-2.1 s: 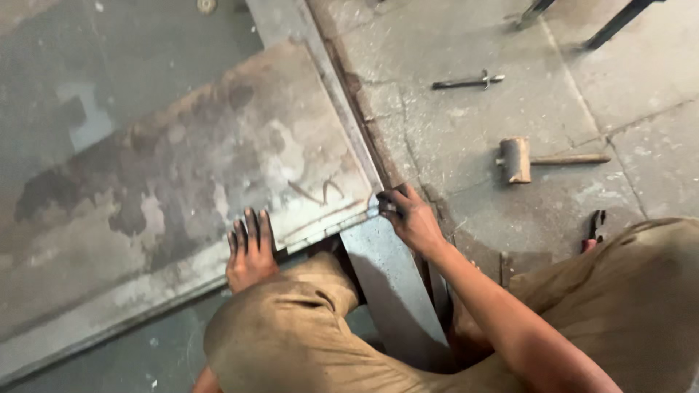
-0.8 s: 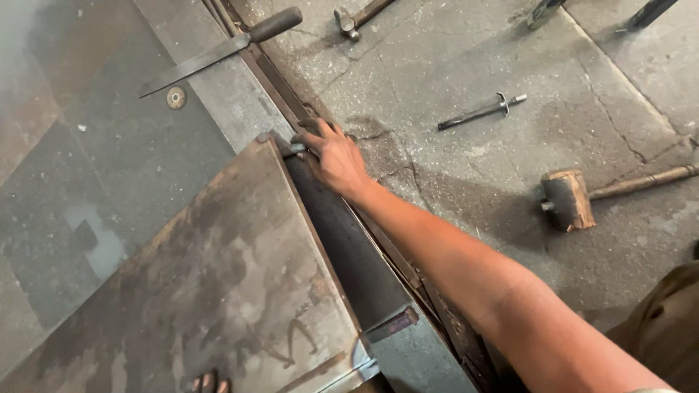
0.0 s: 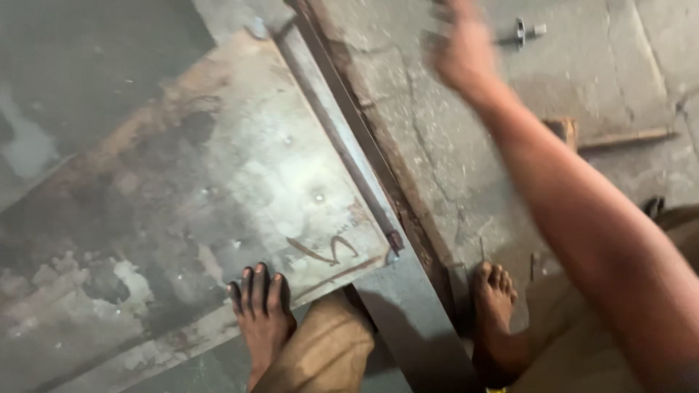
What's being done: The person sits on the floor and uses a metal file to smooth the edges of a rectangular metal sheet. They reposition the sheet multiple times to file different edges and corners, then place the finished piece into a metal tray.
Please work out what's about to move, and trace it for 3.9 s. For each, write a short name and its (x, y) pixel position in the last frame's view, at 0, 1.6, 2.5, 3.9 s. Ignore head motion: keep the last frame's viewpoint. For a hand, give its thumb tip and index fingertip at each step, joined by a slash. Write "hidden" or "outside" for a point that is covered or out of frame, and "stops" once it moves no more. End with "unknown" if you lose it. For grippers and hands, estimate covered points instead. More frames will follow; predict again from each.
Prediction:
rectangular stained metal sheet: (126, 240) (106, 264) stops
wooden mallet: (590, 143) outside (470, 35) (439, 293)
left hand: (279, 291)/(279, 274) (312, 171)/(278, 139) (318, 170)/(283, 138) (309, 157)/(275, 127)
right hand: (432, 29)/outside (582, 240)/(564, 245) (450, 143)/(457, 157) (463, 346)/(484, 341)

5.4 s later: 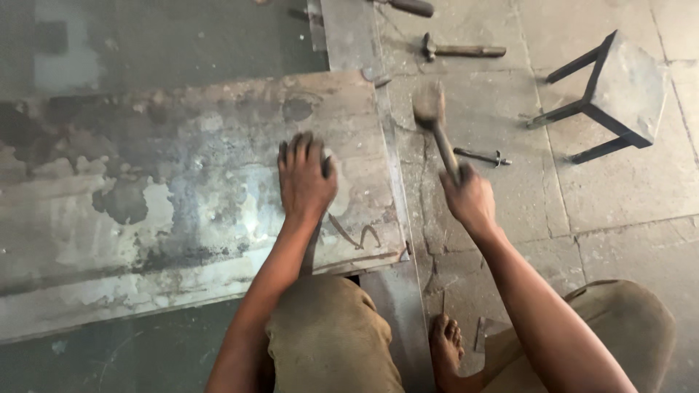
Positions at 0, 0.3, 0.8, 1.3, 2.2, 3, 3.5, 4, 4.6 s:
rectangular stained metal sheet: (164, 196) (164, 196) (167, 157) (169, 160) (286, 82) stops
wooden mallet: (439, 131) (456, 175) (527, 139) stops
long flat metal file with handle: (393, 3) (393, 3) (393, 3) (393, 3) (393, 3) outside (361, 71) (482, 74) (494, 92)
left hand: (330, 163)/(316, 143) (186, 268)/(160, 278) (141, 248)/(160, 241) (164, 224)/(180, 231) (313, 174)/(282, 147) (349, 123)/(313, 91) (339, 96)/(307, 75) (409, 63)/(387, 23) (461, 83)/(419, 43)
right hand: (443, 179)/(457, 180) (437, 189)/(446, 177) (360, 157)/(383, 141) (373, 161)/(383, 165) (407, 88)/(422, 60) (449, 67)/(457, 35) (393, 159)/(382, 122) (470, 185)/(464, 167) (472, 179)/(471, 137)

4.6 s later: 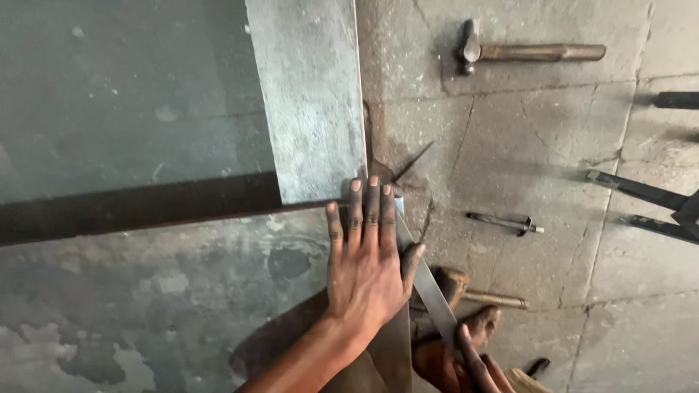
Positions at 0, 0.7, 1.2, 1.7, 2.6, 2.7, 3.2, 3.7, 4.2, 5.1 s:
long flat metal file with handle: (431, 295) (403, 173) (392, 157) (413, 152) (425, 234) (401, 135) (399, 138) (414, 153) (488, 250) (471, 336)
left hand: (425, 221)/(381, 158) (401, 114)/(348, 43) (384, 85)/(319, 10) (408, 97)/(351, 17) (426, 166)/(358, 80) (394, 82)/outside (388, 102)/(326, 22) (399, 88)/(342, 13) (234, 166)/(226, 186) (319, 324)/(280, 303)
right hand: (442, 293)/(448, 248) (430, 260)/(437, 218) (421, 235)/(427, 188) (441, 241)/(448, 192) (441, 273)/(443, 221) (433, 219)/(438, 171) (435, 232)/(441, 186) (442, 239)/(445, 186) (487, 303)/(512, 238) outside/(469, 329)

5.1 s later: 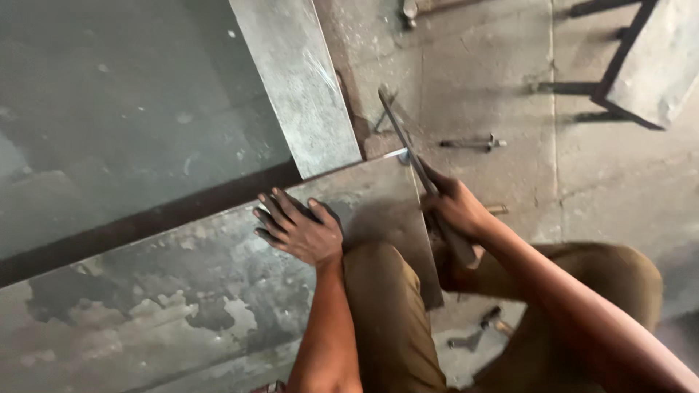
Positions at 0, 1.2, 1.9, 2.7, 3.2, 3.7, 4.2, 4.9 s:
long flat metal file with handle: (424, 177) (403, 168) (448, 143) (477, 145) (454, 136) (433, 109) (415, 104) (477, 126)
left hand: (306, 198)/(271, 188) (301, 209)/(262, 200) (305, 191)/(268, 178) (321, 145)/(299, 127) (393, 105)/(384, 106) (408, 75)/(401, 76) (399, 72)/(395, 74) (400, 65)/(398, 68)
right hand: (436, 214)/(423, 175) (411, 203)/(415, 164) (443, 168)/(437, 127) (495, 152)/(443, 128) (451, 141)/(410, 123) (429, 103)/(418, 93) (416, 107)/(410, 89) (463, 125)/(436, 104)

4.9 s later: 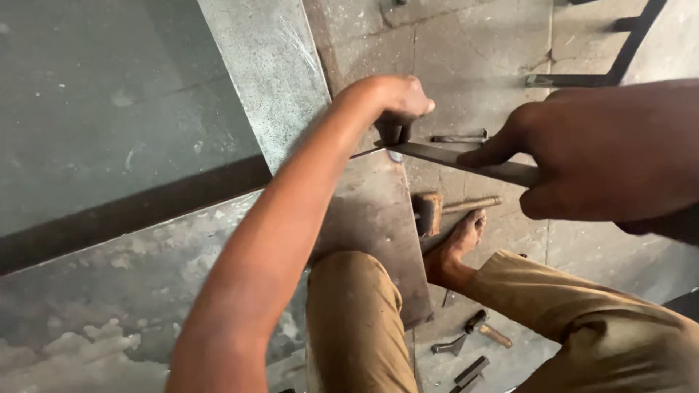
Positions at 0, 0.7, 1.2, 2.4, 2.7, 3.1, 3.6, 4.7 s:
long flat metal file with handle: (513, 172) (419, 155) (491, 155) (439, 147) (503, 150) (417, 218) (479, 253) (378, 159)
left hand: (415, 100)/(412, 102) (415, 67)/(390, 68) (422, 87)/(403, 101) (399, 103)/(390, 99) (409, 86)/(394, 89) (295, 128)/(288, 115) (259, 191)/(249, 206) (245, 196)/(237, 210)
right hand: (512, 189)/(472, 158) (431, 209)/(419, 157) (499, 178)/(455, 130) (440, 162)/(428, 143) (502, 180)/(453, 143) (436, 266)/(419, 207) (467, 282)/(452, 222) (369, 225)/(396, 171)

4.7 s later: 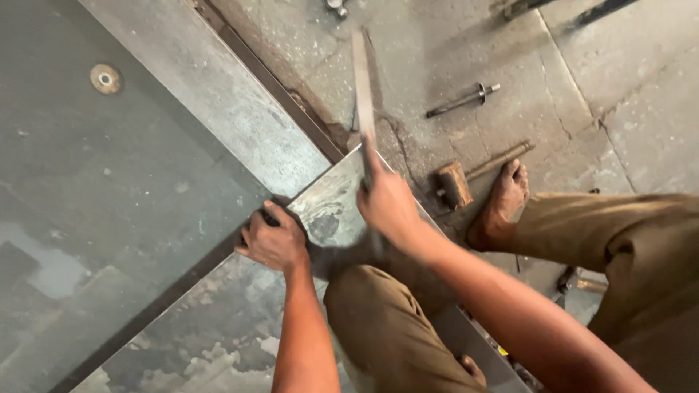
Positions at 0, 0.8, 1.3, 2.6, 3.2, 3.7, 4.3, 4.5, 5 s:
long flat metal file with handle: (368, 136) (416, 197) (470, 127) (476, 273) (471, 287) (470, 288) (462, 276) (483, 190) (491, 197)
left hand: (267, 200)/(267, 212) (322, 251)/(319, 253) (316, 231)/(312, 236) (525, 229)/(557, 196) (499, 236)/(526, 174) (509, 232)/(542, 173) (484, 215)/(514, 159) (532, 153)/(563, 100) (544, 166)/(574, 110)
right hand: (377, 196)/(387, 142) (423, 258)/(421, 209) (474, 151)/(481, 100) (440, 307)/(473, 301) (446, 321)/(479, 305) (441, 315)/(461, 294) (446, 298)/(464, 281) (431, 249)/(443, 237) (438, 248)/(462, 234)

